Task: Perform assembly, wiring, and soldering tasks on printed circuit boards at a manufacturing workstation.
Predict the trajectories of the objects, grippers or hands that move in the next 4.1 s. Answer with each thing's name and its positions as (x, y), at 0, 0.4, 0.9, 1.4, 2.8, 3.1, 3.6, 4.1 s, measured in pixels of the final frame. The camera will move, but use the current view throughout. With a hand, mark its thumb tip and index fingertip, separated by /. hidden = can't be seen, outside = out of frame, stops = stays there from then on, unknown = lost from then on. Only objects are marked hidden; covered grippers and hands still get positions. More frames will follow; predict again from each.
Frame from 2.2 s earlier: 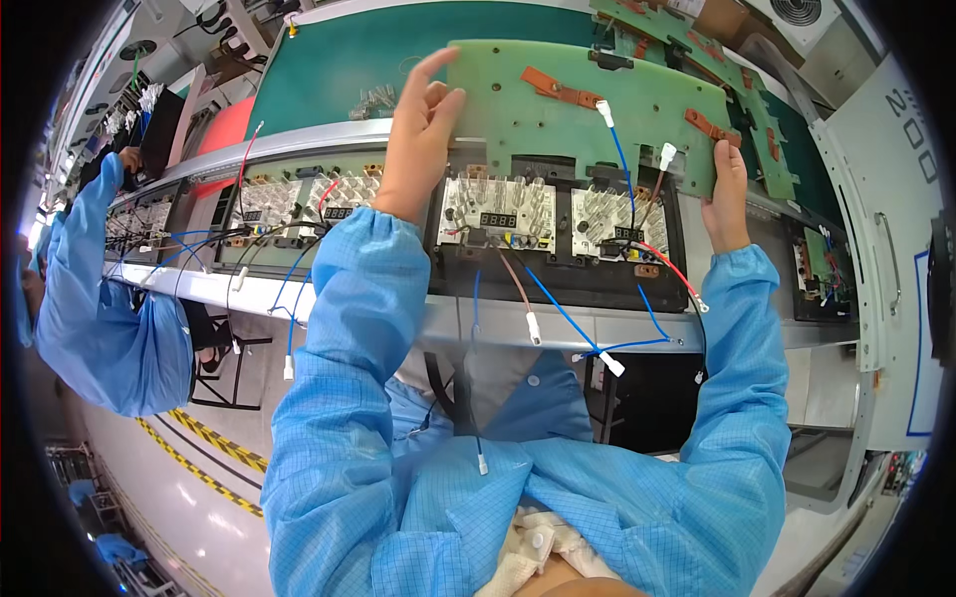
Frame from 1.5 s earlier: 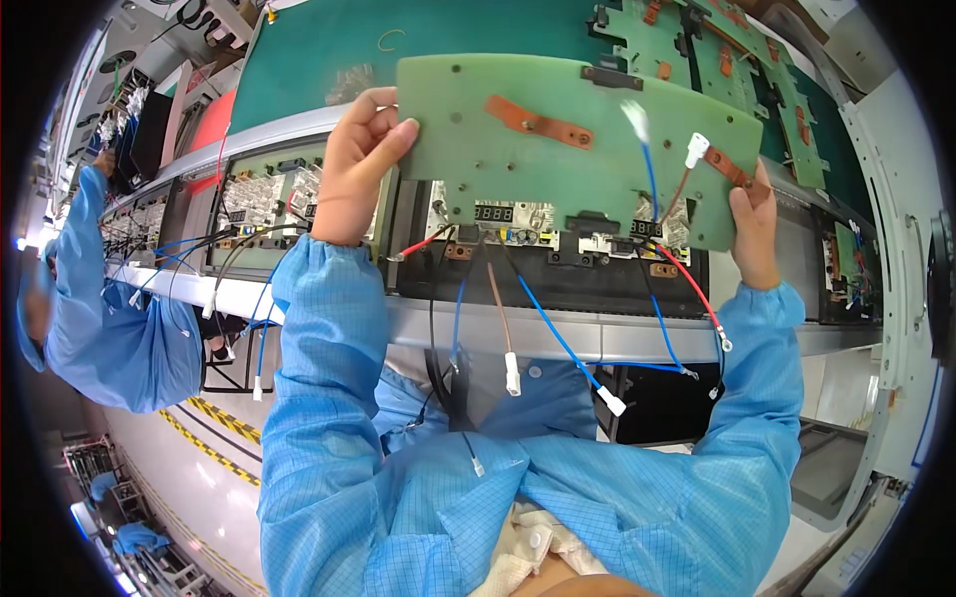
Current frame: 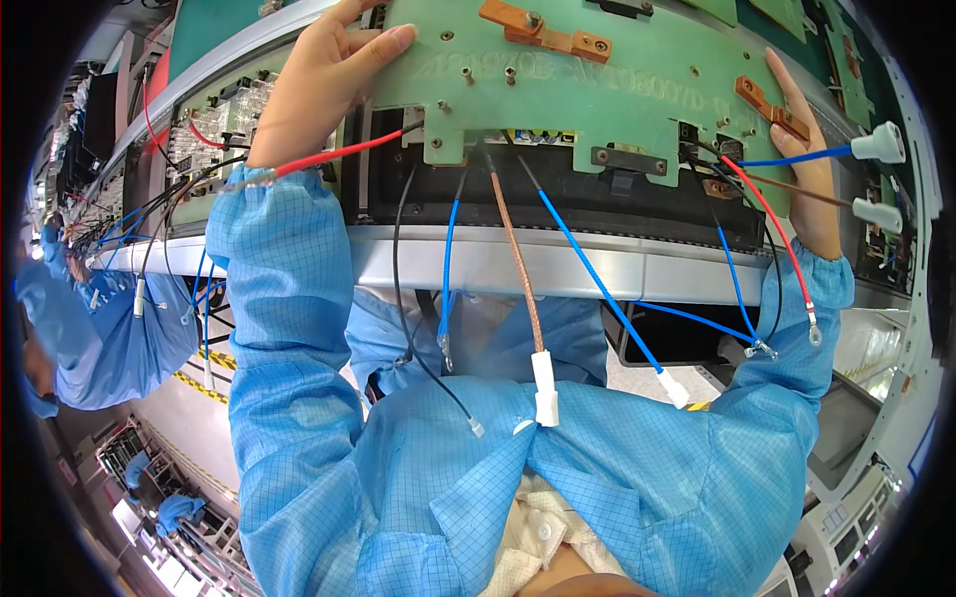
green fixture cover plate with brown clamps: (575, 90) (579, 91) (577, 87) (591, 91) (598, 93) (597, 86) (631, 128) (631, 128)
left hand: (411, 28)/outside (412, 36)/outside (420, 30)/outside outside (500, 9)/outside outside (333, 428)/(276, 428) (670, 196)/(713, 133)
right hand: (776, 124)/(772, 62) (788, 122)/(760, 84) (758, 71)/(729, 44) (740, 72)/(725, 39) (724, 57)/(709, 40) (744, 61)/(723, 32) (756, 250)/(764, 203) (718, 178)/(765, 107)

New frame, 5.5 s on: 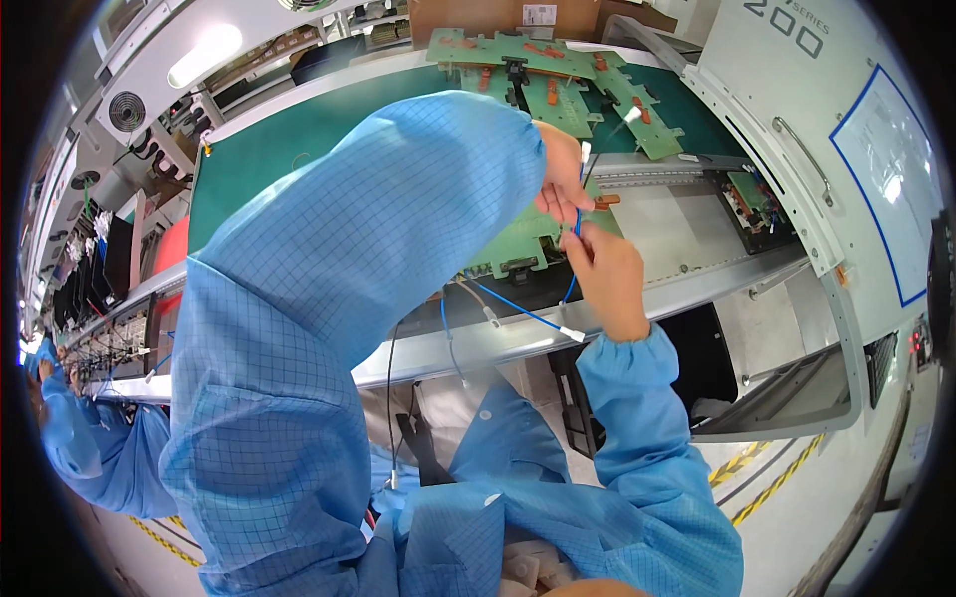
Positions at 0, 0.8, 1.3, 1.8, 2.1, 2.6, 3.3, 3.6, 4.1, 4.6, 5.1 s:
bundle of colored wires with white terminals: (577, 221) (586, 201) (589, 201) (591, 198) (595, 198) (609, 197) (606, 198) (603, 198) (618, 209) (612, 210) (609, 208)
left hand: (594, 210)/(570, 218) (587, 204)/(569, 195) (591, 200)/(584, 168) (602, 196)/(616, 197) (589, 197)/(597, 188) (590, 192)/(596, 178) (592, 186)/(600, 184) (596, 194)/(601, 184) (587, 185)/(598, 162) (570, 187)/(559, 166) (466, 174)/(472, 135)
right hand: (569, 237)/(576, 244) (589, 221)/(597, 234) (597, 218)/(604, 226) (596, 208)/(602, 216) (599, 213)/(604, 220) (602, 211)/(608, 220) (610, 218)/(615, 226) (606, 214)/(615, 223) (629, 157)/(621, 156) (606, 158)/(601, 149) (666, 180)/(653, 183)

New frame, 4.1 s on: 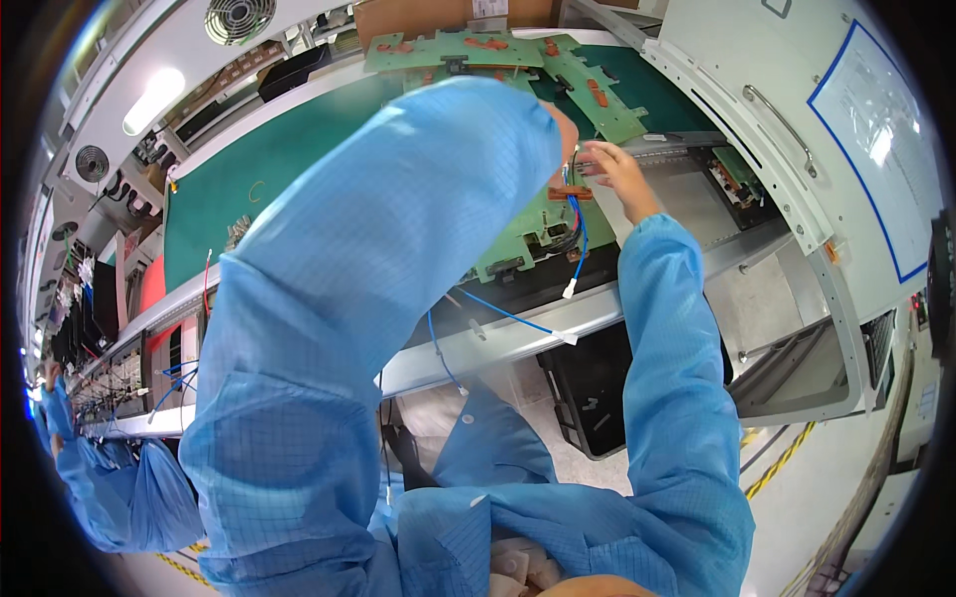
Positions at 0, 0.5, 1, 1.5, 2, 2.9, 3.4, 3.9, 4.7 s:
bundle of colored wires with white terminals: (460, 306) (460, 306) (460, 306) (460, 306) (460, 306) (460, 306) (460, 306) (438, 300) (428, 228)
left hand: (542, 182)/(553, 155) (516, 193)/(505, 169) (374, 215)/(378, 168) (240, 510)/(225, 482) (281, 517)/(283, 501) (357, 492)/(358, 482) (397, 390)/(385, 349) (371, 297)/(365, 277) (404, 239)/(402, 221)
right hand: (588, 146)/(580, 145) (563, 149)/(558, 140) (629, 167)/(616, 171) (598, 225)/(590, 243) (617, 266)/(614, 245) (645, 229)/(638, 224) (612, 227)/(604, 230) (560, 310)/(551, 247) (416, 241)/(426, 236)

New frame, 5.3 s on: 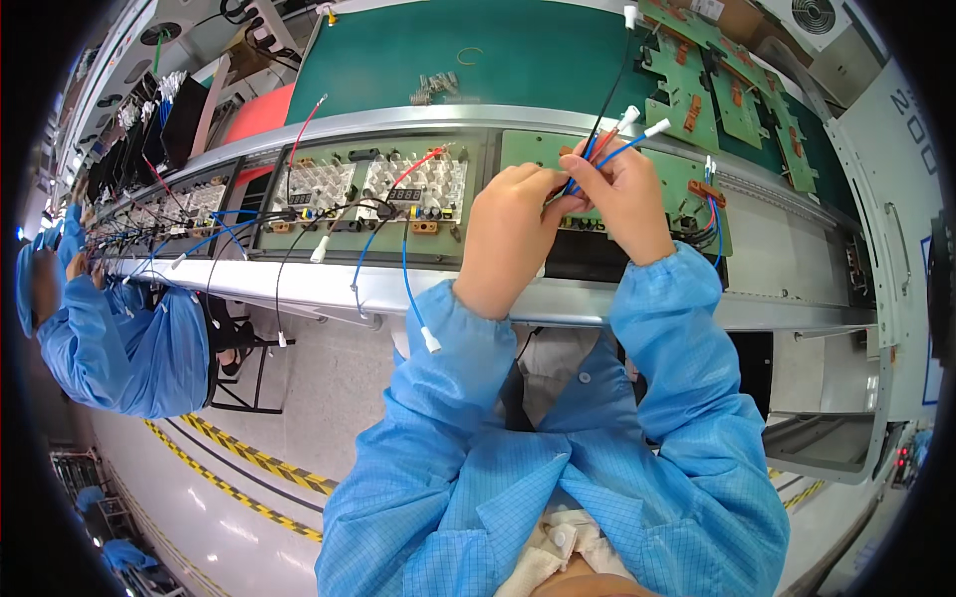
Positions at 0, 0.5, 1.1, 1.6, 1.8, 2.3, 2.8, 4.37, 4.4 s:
bundle of colored wires with white terminals: (583, 167) (590, 165) (606, 176) (602, 209) (598, 215) (592, 207) (604, 193) (605, 180) (604, 180)
left hand: (571, 203)/(565, 184) (581, 204)/(571, 187) (578, 203)/(570, 209) (583, 221)/(574, 217) (560, 223)/(565, 203) (541, 229)/(545, 202) (568, 244)/(590, 199) (593, 235)/(593, 205) (593, 234)/(593, 204)
right hand: (565, 159)/(568, 162) (597, 113)/(585, 145) (635, 169)/(637, 142) (620, 207)/(630, 202) (621, 212)/(635, 204) (619, 196)/(627, 186) (614, 189)/(623, 175) (613, 163)/(612, 147) (614, 164)/(615, 150)

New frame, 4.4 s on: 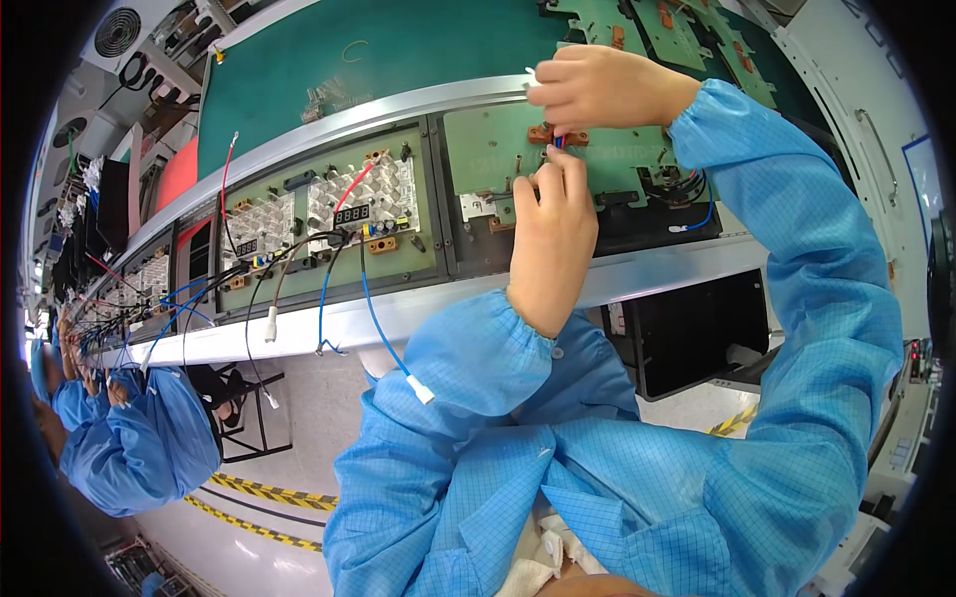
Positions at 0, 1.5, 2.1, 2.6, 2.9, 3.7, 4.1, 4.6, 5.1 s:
bundle of colored wires with white terminals: (559, 142) (557, 151) (559, 158) (574, 156) stops
left hand: (561, 201)/(554, 171) (524, 196)/(517, 189) (518, 220)/(510, 219) (513, 250)/(508, 231) (501, 281)/(499, 267) (479, 310)/(481, 298) (475, 310)/(478, 300) (472, 307)/(475, 291) (488, 330)/(470, 259)
right hand: (566, 124)/(565, 110) (539, 77)/(526, 67) (607, 102)/(610, 113) (619, 221)/(611, 226) (601, 219)/(583, 217) (603, 190)/(583, 216) (589, 201)/(576, 213) (699, 243)/(683, 227) (703, 174)/(694, 162)

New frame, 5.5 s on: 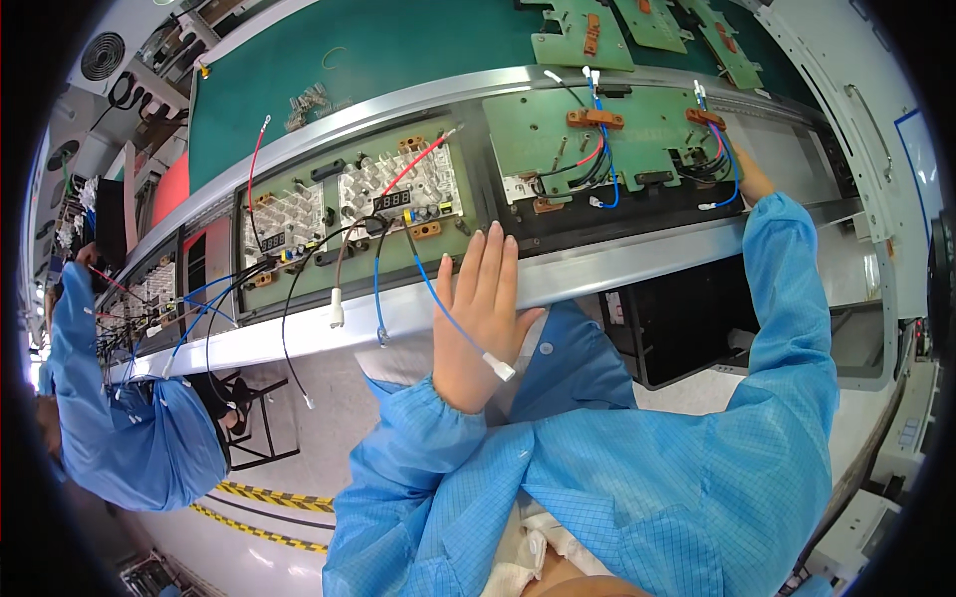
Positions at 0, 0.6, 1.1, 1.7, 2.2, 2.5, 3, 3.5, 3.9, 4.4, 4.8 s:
green fixture cover plate with brown clamps: (615, 137) (650, 137) (784, 144) stops
black carrier tray with circuit boards: (615, 191) (647, 183) (790, 179) stops
left hand: (530, 312)/(511, 240) (603, 286)/(595, 225) (658, 248)/(663, 209) (649, 291)/(664, 240) (460, 396)/(469, 380) (282, 423)/(283, 414) (226, 371)/(225, 359) (211, 317)/(218, 320) (209, 310)/(218, 322) (228, 309)/(228, 306) (255, 313)/(257, 315)
right hand: (707, 154)/(698, 144) (718, 144)/(708, 142) (732, 197)/(723, 177) (655, 185)/(656, 176) (737, 170)/(738, 169) (730, 187)/(720, 189) (662, 261)/(653, 238) (614, 181)/(600, 196) (542, 158)/(541, 174) (554, 157)/(557, 176) (514, 201)/(524, 228)

